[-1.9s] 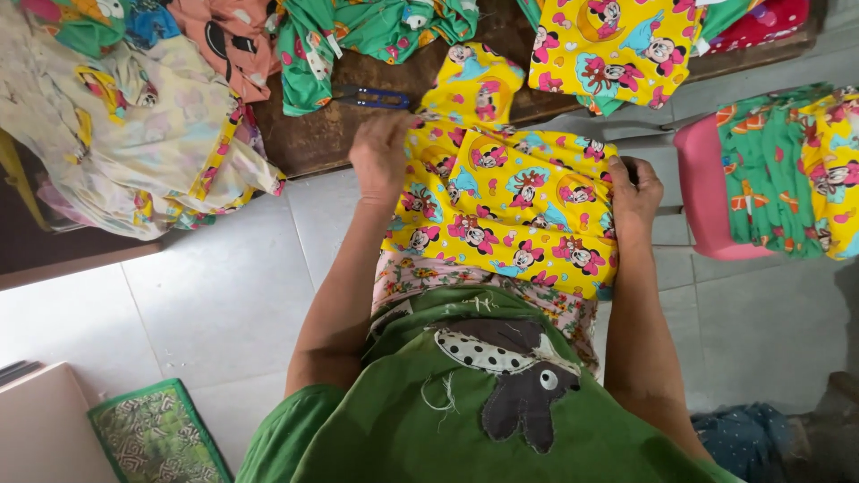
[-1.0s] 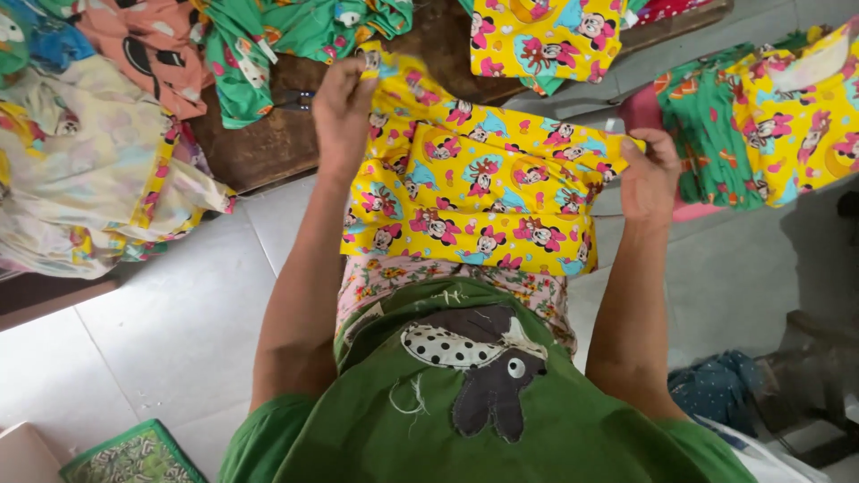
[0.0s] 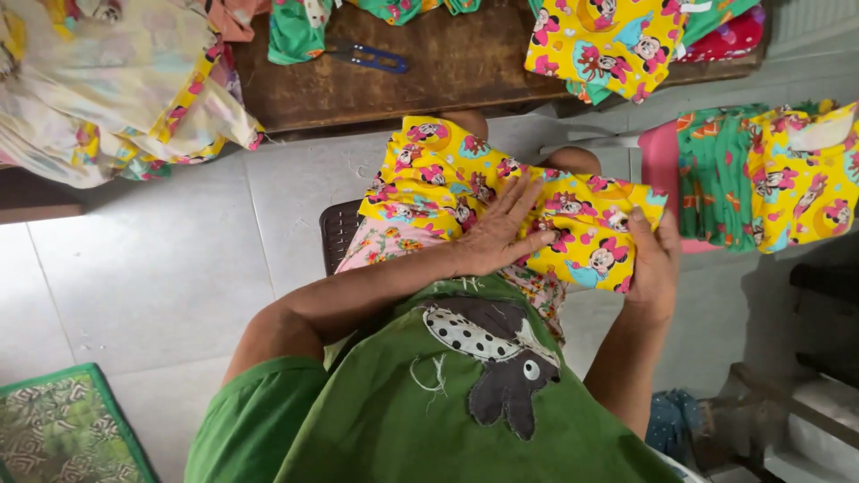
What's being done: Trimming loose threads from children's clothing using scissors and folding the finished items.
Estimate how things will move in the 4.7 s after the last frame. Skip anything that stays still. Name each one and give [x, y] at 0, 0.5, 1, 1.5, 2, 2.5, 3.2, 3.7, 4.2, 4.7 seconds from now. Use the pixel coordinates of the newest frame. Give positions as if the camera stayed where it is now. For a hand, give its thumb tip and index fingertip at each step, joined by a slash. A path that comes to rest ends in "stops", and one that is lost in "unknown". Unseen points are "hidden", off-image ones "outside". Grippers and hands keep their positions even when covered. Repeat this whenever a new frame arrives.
yellow Minnie Mouse shirt: [510, 208] [429, 188] [433, 173] [588, 113] [564, 213] [559, 214] [604, 234] outside [842, 177] [825, 176]
left hand: [552, 241]/[544, 178] [388, 128]/[428, 132] [402, 149]/[395, 133] [501, 128]/[556, 159] [568, 206]/[563, 202] [573, 217]/[562, 206] [647, 260]/[605, 238] [564, 218]/[573, 219] stops
right hand: [628, 209]/[635, 194] [463, 160]/[454, 146] [465, 174]/[468, 175] [589, 188]/[586, 151] [528, 265]/[541, 227] [606, 238]/[629, 221] [678, 276]/[626, 259] outside outside outside

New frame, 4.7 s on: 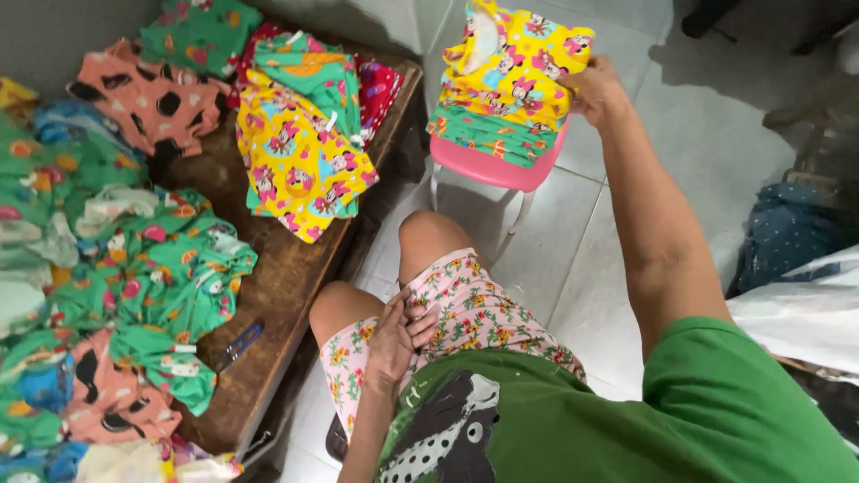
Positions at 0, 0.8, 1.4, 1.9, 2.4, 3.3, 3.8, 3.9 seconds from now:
blue thread snips: [240, 345] [240, 345] [240, 345] [240, 345] [240, 345] [248, 343] [334, 289] [380, 246]
left hand: [400, 302]/[411, 291] [370, 325]/[369, 305] [282, 372]/[308, 363] [314, 365]/[288, 344] outside outside outside outside
right hand: [562, 72]/[577, 60] [400, 199]/[394, 163] [383, 236]/[395, 228] [363, 258]/[370, 247] [210, 374]/[197, 362] [235, 359]/[231, 351] [312, 316]/[302, 296] [360, 271]/[355, 265]

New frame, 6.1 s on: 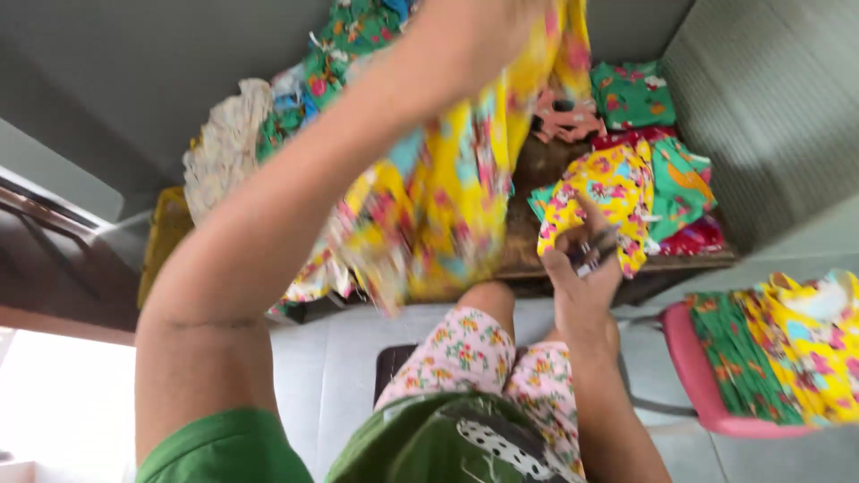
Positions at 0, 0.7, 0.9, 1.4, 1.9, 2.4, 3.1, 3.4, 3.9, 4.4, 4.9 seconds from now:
blue thread snips: [595, 255] [842, 314] [788, 335] [529, 337] [593, 324] [494, 329] [478, 314] [483, 312] [508, 302] [519, 303] [522, 310]
yellow Minnie Mouse garment with cream inside: [450, 168] [568, 274] [570, 265] [497, 313] [484, 315] [458, 310] [446, 306] [452, 306] [466, 302] [470, 299] [475, 297]
left hand: [549, 26]/[539, 47] [423, 253]/[410, 250] [402, 219]/[407, 222] [514, 277]/[517, 278] [421, 301]/[429, 277] [444, 338]/[445, 317] [445, 338]/[430, 317] [437, 344]/[437, 319] [459, 340]/[464, 329] [463, 329]/[469, 326] [465, 319]/[470, 318]
right hand: [551, 245]/[580, 205] [798, 255]/[806, 274] [832, 267]/[825, 291] [489, 326]/[512, 305] [571, 321]/[576, 327] [462, 341]/[480, 314] [458, 327]/[458, 323] [460, 325]/[462, 320] [483, 313]/[487, 308] [493, 305]/[497, 299] [494, 320]/[500, 320]

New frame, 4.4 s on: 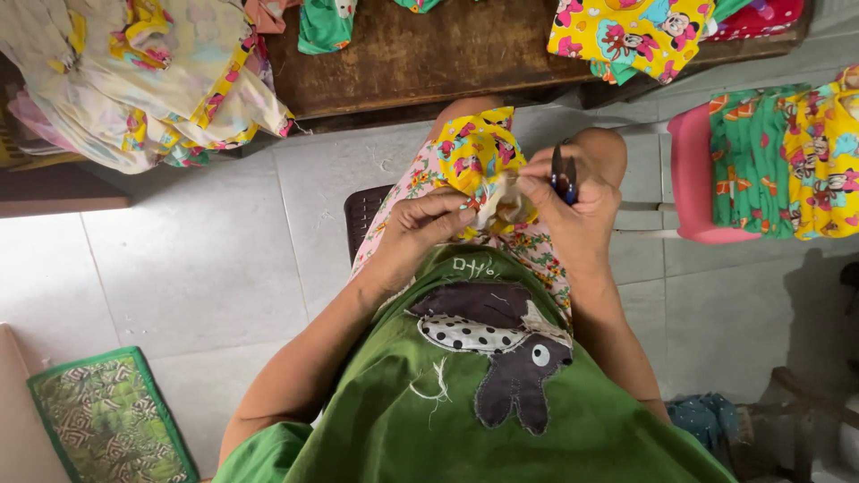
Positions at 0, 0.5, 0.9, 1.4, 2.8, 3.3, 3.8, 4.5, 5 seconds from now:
blue thread snips: [564, 180] [568, 193] [643, 142] [544, 210] [530, 218] [542, 228] [600, 186] [599, 166] [533, 225]
yellow Minnie Mouse garment with cream inside: [479, 168] [488, 165] [483, 173] [476, 168] [478, 172] [478, 173] [489, 184] [486, 181] [475, 174]
left hand: [472, 216]/[479, 208] [474, 200]/[480, 196] [444, 177]/[449, 183] [457, 172]/[469, 158] [483, 209]/[476, 167] [472, 203]/[471, 167] [456, 200]/[460, 200] [466, 210]/[478, 215] [472, 204]/[483, 206]
right hand: [515, 175]/[522, 167] [518, 201]/[527, 199] [591, 135]/[602, 136] [508, 194]/[509, 188] [491, 208]/[492, 205] [491, 213]/[517, 200] [560, 206]/[558, 195] [553, 168]/[554, 160] [488, 211]/[495, 207]

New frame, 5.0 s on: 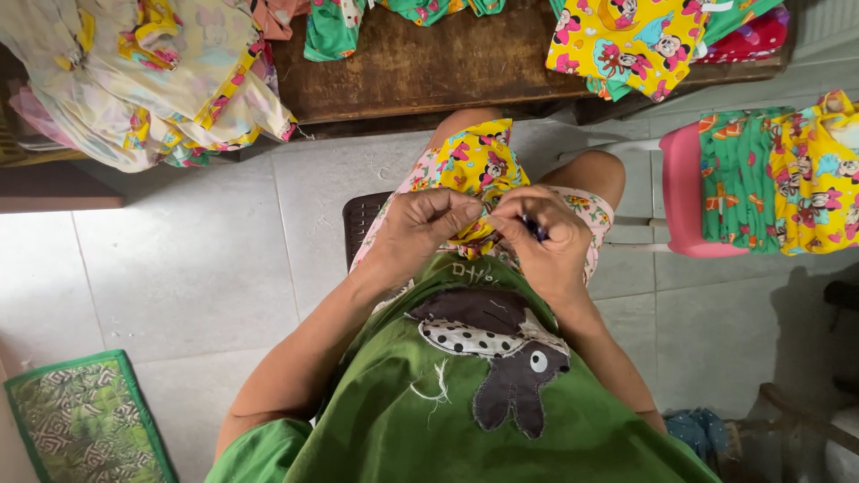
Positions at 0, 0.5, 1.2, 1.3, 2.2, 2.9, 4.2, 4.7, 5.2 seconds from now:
blue thread snips: [534, 228] [529, 212] [519, 245] [519, 245] [528, 249] [540, 241] [525, 249] [565, 199] [554, 198]
left hand: [475, 206]/[486, 209] [475, 200]/[482, 195] [482, 220]/[488, 190] [483, 221]/[488, 191] [488, 232]/[492, 196] [488, 225]/[488, 189] [489, 231]/[492, 193] [485, 230]/[487, 199] [442, 260]/[463, 241]
right hand: [490, 214]/[497, 210] [519, 217]/[507, 220] [496, 252]/[502, 253] [497, 254]/[503, 251] [503, 257]/[503, 262] [500, 242]/[507, 232] [501, 256]/[504, 264] [522, 215]/[547, 170] [520, 202]/[528, 187]

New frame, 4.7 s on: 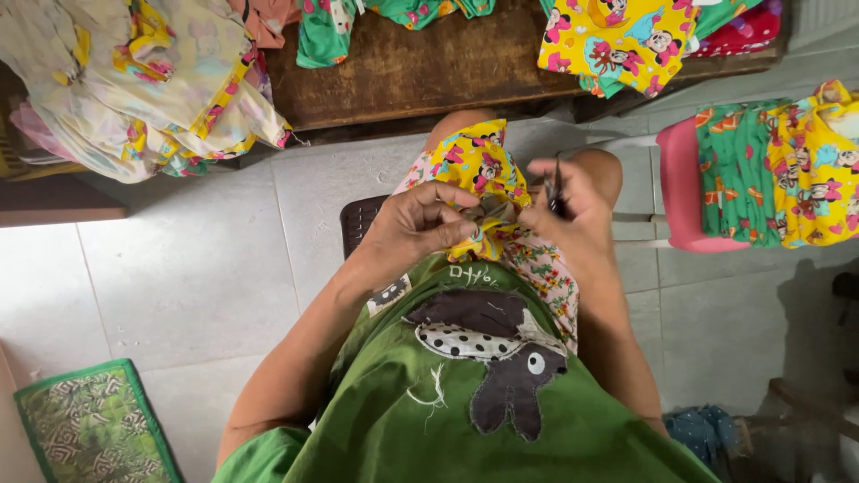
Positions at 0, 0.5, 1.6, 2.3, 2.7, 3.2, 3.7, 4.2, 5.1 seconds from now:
blue thread snips: [556, 196] [546, 195] [548, 130] [584, 203] [590, 197] [534, 213] [559, 207] [547, 200] hidden
yellow Minnie Mouse garment with cream inside: [476, 178] [473, 190] [453, 198] [447, 198] [445, 209] [430, 208] [430, 210] [426, 208] [433, 209]
left hand: [474, 229]/[476, 199] [431, 261]/[451, 242] [436, 183]/[438, 164] [401, 125]/[412, 127] [507, 239]/[509, 187] [481, 197]/[483, 186] [427, 182]/[422, 176] [404, 180]/[405, 176] [439, 173]/[440, 175]
right hand: [513, 213]/[537, 167] [512, 200]/[520, 185] [513, 133]/[523, 130] [538, 237]/[566, 228] [535, 218]/[540, 201] [487, 212]/[496, 199] [514, 197]/[504, 200] [492, 196]/[505, 185] [492, 204]/[475, 198]

